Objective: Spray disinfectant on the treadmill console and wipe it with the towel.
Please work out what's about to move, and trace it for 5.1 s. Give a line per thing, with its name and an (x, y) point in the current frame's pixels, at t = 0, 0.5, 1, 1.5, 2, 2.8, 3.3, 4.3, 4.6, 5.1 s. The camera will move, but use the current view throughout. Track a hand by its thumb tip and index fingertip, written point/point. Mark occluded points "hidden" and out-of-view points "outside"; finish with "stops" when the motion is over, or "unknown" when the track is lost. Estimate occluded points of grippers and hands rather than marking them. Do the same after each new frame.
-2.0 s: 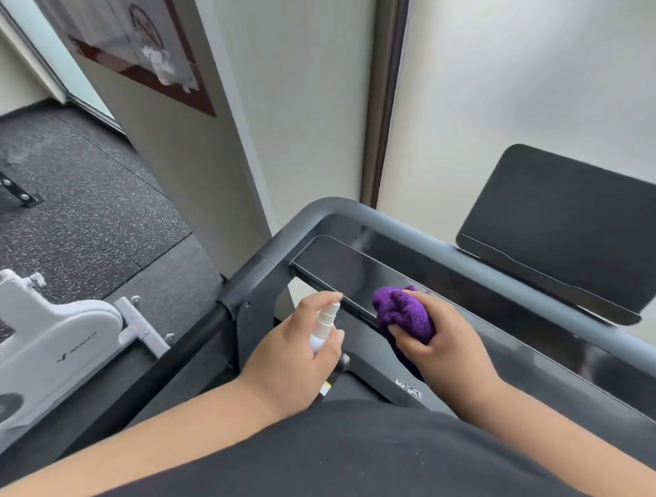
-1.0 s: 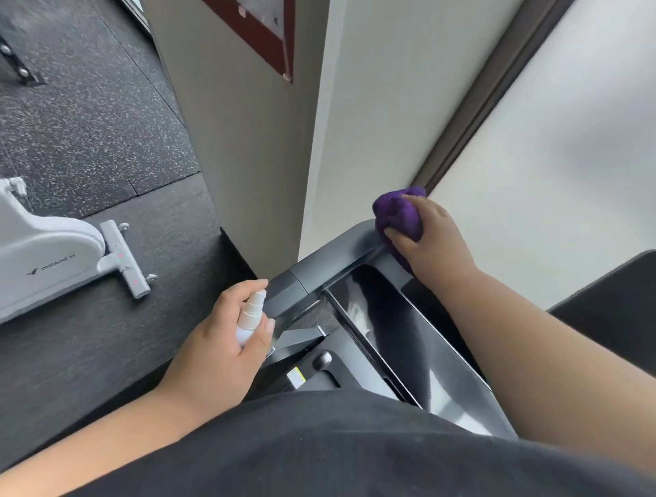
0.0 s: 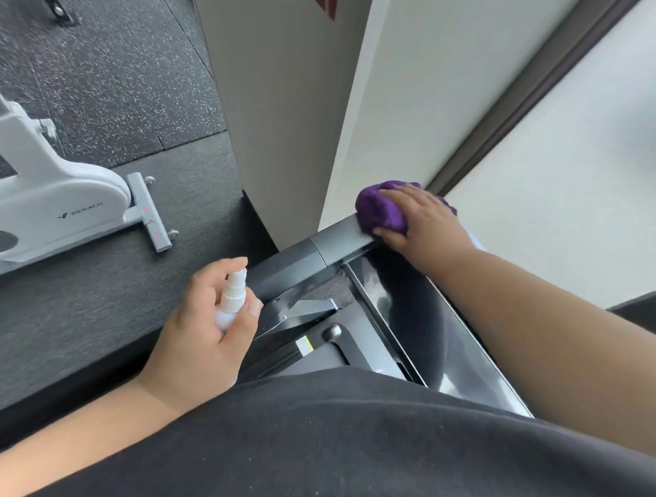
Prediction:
small white spray bottle: (230, 305) (225, 311) (275, 306) (288, 300) (308, 306) (230, 321) (269, 260) hidden hidden hidden
purple towel: (387, 208) (285, 261) (410, 205) (437, 226) (445, 240) (281, 273) (373, 269) (375, 291) (376, 291) (378, 301)
left hand: (257, 307)/(247, 265) (252, 315)/(247, 273) (296, 315)/(301, 273) (311, 311)/(316, 270) (327, 319)/(336, 276) (258, 317)/(258, 281) (281, 267)/(284, 236) (366, 216)/(369, 198) (407, 212)/(416, 190) (449, 231)/(460, 207)
right hand: (375, 232)/(382, 194) (248, 307)/(246, 261) (402, 222)/(417, 183) (397, 250)/(419, 203) (404, 267)/(431, 220) (278, 318)/(258, 269) (358, 301)/(372, 255) (353, 331)/(361, 282) stops

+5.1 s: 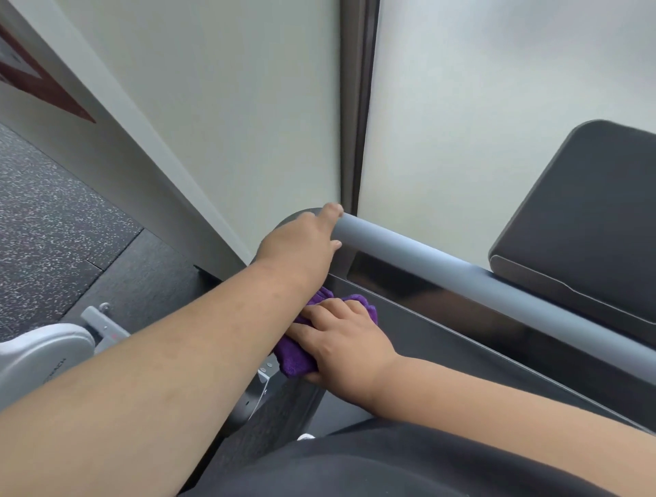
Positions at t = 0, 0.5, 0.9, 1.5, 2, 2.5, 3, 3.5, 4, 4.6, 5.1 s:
small white spray bottle: hidden (265, 322) (234, 381) (160, 463) outside outside (111, 464) (142, 434) (187, 405) (157, 408) (127, 438)
purple towel: (313, 333) (351, 281) (328, 232) (209, 347) (193, 373) (233, 292) (226, 311) (240, 276) (345, 230) (273, 233) (223, 320)
left hand: (336, 234)/(333, 207) (290, 327)/(279, 274) (266, 383)/(242, 342) (199, 445)/(153, 417) (153, 473)/(97, 458) (111, 468)/(47, 461) (152, 444)/(112, 425) (186, 418)/(151, 397) (220, 400)/(205, 369) (195, 401)/(172, 365) (173, 423)/(133, 397)
right hand: (301, 375)/(286, 324) (340, 307)/(351, 255) (309, 263)/(318, 211) (214, 385)/(193, 337) (180, 425)/(169, 372) (212, 317)/(224, 285) (213, 340)/(213, 299) (216, 308)/(230, 267) (329, 243)/(354, 212) (257, 259)/(269, 224) (205, 365)/(211, 314)

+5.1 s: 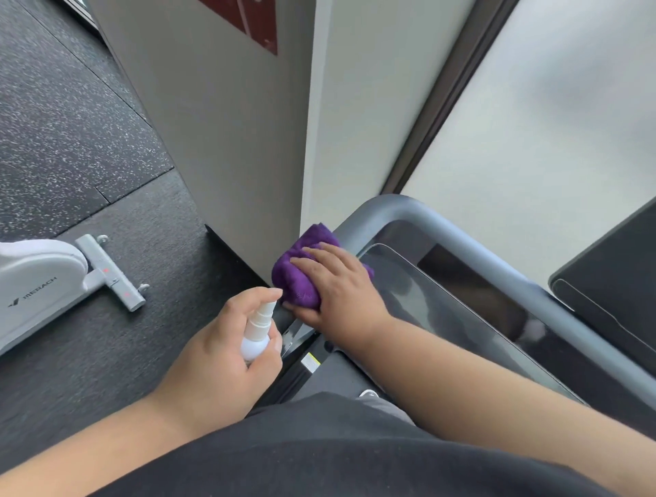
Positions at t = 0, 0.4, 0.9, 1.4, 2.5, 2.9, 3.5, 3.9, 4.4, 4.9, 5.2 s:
small white spray bottle: (256, 337) (231, 362) (220, 376) (236, 383) (569, 349) (595, 354) (618, 378) (635, 394) (542, 315) (571, 383) (543, 379)
purple towel: (310, 268) (379, 202) (272, 306) (301, 276) (580, 416) (561, 423) (578, 456) (562, 444) (572, 427) outside (591, 360)
left hand: (277, 341)/(292, 299) (258, 363)/(259, 320) (243, 372)/(240, 333) (267, 378)/(273, 347) (572, 358)/(601, 323) (588, 357)/(625, 333) outside (635, 388)/outside (546, 316)/(568, 294) (561, 391)/(612, 372) (534, 384)/(584, 361)
right hand: (286, 304)/(297, 260) (362, 211)/(379, 191) (254, 342)/(255, 293) (285, 314)/(294, 271) (542, 454)/(549, 403) (549, 466)/(547, 417) (573, 465)/(573, 414) (562, 461)/(549, 406) (559, 461)/(559, 411) (634, 441)/outside (542, 383)/(571, 340)

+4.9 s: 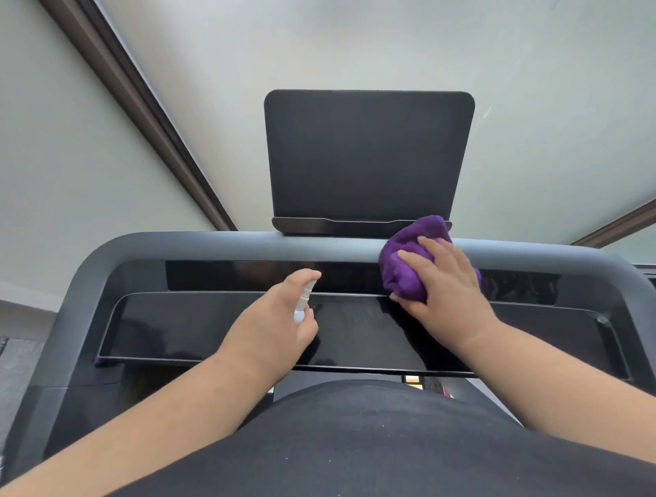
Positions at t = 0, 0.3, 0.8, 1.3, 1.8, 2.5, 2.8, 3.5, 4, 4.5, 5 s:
small white spray bottle: (301, 305) (264, 326) (201, 346) (132, 379) (121, 365) (278, 333) (372, 329) (382, 305) (341, 275) (405, 292) (537, 270)
purple towel: (417, 260) (336, 262) (288, 263) (160, 267) (223, 257) (350, 273) (425, 274) (414, 263) (479, 259) (487, 313) (554, 343)
left hand: (305, 315)/(318, 274) (272, 330)/(276, 290) (214, 349)/(213, 308) (153, 381)/(140, 334) (141, 369)/(133, 324) (287, 343)/(307, 302) (377, 340)/(404, 299) (387, 314)/(409, 273) (349, 286)/(370, 248) (412, 305)/(445, 272) (538, 281)/(571, 251)
right hand: (396, 298)/(404, 253) (315, 308)/(317, 257) (284, 304)/(275, 256) (145, 312)/(130, 259) (202, 289)/(200, 237) (349, 320)/(346, 271) (416, 317)/(420, 267) (402, 307)/(400, 259) (463, 279)/(479, 250) (469, 320)/(486, 301) (536, 369)/(555, 331)

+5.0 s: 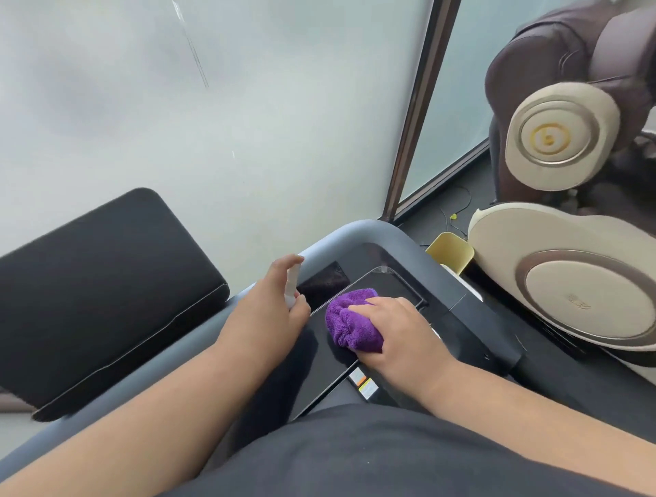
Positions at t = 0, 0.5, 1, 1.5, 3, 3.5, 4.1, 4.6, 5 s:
small white spray bottle: (291, 288) (339, 278) (381, 270) (420, 262) (333, 324) (322, 348) (305, 363) (311, 347) (320, 347)
purple towel: (354, 321) (340, 319) (341, 329) (359, 343) (394, 248) (291, 268) (311, 247) (312, 258) (272, 287)
left hand: (298, 295)/(301, 258) (319, 254)/(329, 228) (369, 246)/(384, 220) (410, 265)/(434, 243) (344, 325)/(343, 288) (332, 348)/(326, 307) (317, 361)/(308, 320) (323, 349)/(318, 305) (332, 349)/(336, 308)
right hand: (354, 351)/(350, 310) (351, 357)/(331, 316) (345, 351)/(330, 313) (366, 360)/(351, 328) (390, 274)/(387, 234) (293, 285)/(278, 261) (306, 256)/(305, 245) (322, 284)/(306, 247) (271, 316)/(257, 274)

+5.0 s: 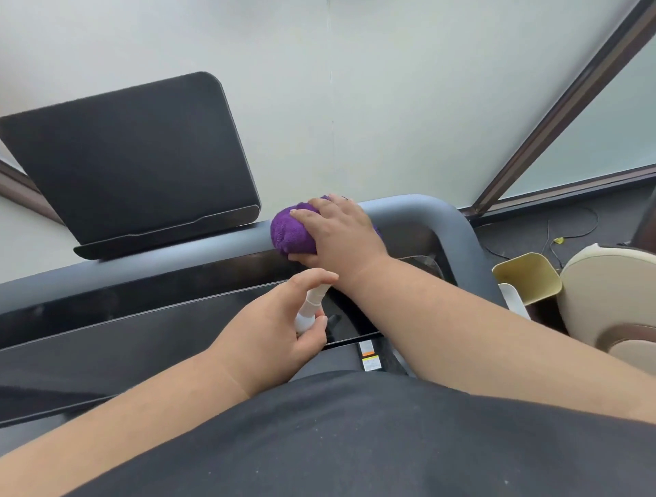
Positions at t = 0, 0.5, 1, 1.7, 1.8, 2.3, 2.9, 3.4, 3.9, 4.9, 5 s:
small white spray bottle: (309, 312) (351, 307) (406, 311) (426, 310) (418, 304) (368, 283) (329, 297) (299, 308) (333, 306) (242, 347) (256, 353)
purple towel: (301, 230) (451, 236) (458, 258) (462, 258) (476, 292) (433, 215) (455, 253) (311, 214) (404, 215) (434, 252) (471, 269)
left hand: (323, 319)/(341, 281) (363, 316)/(385, 276) (415, 319)/(440, 279) (435, 320)/(465, 285) (426, 312)/(455, 275) (380, 293)/(399, 252) (343, 304)/(354, 262) (313, 314)/(321, 271) (344, 315)/(361, 273) (261, 361)/(279, 327) (272, 367)/(292, 335)
right hand: (289, 257)/(294, 210) (437, 252)/(449, 223) (442, 284)/(466, 235) (446, 283)/(474, 236) (455, 315)/(486, 267) (420, 234)/(441, 194) (439, 270)/(462, 226) (314, 245)/(310, 194) (401, 241)/(412, 194) (426, 277)/(450, 233) (455, 299)/(479, 261)

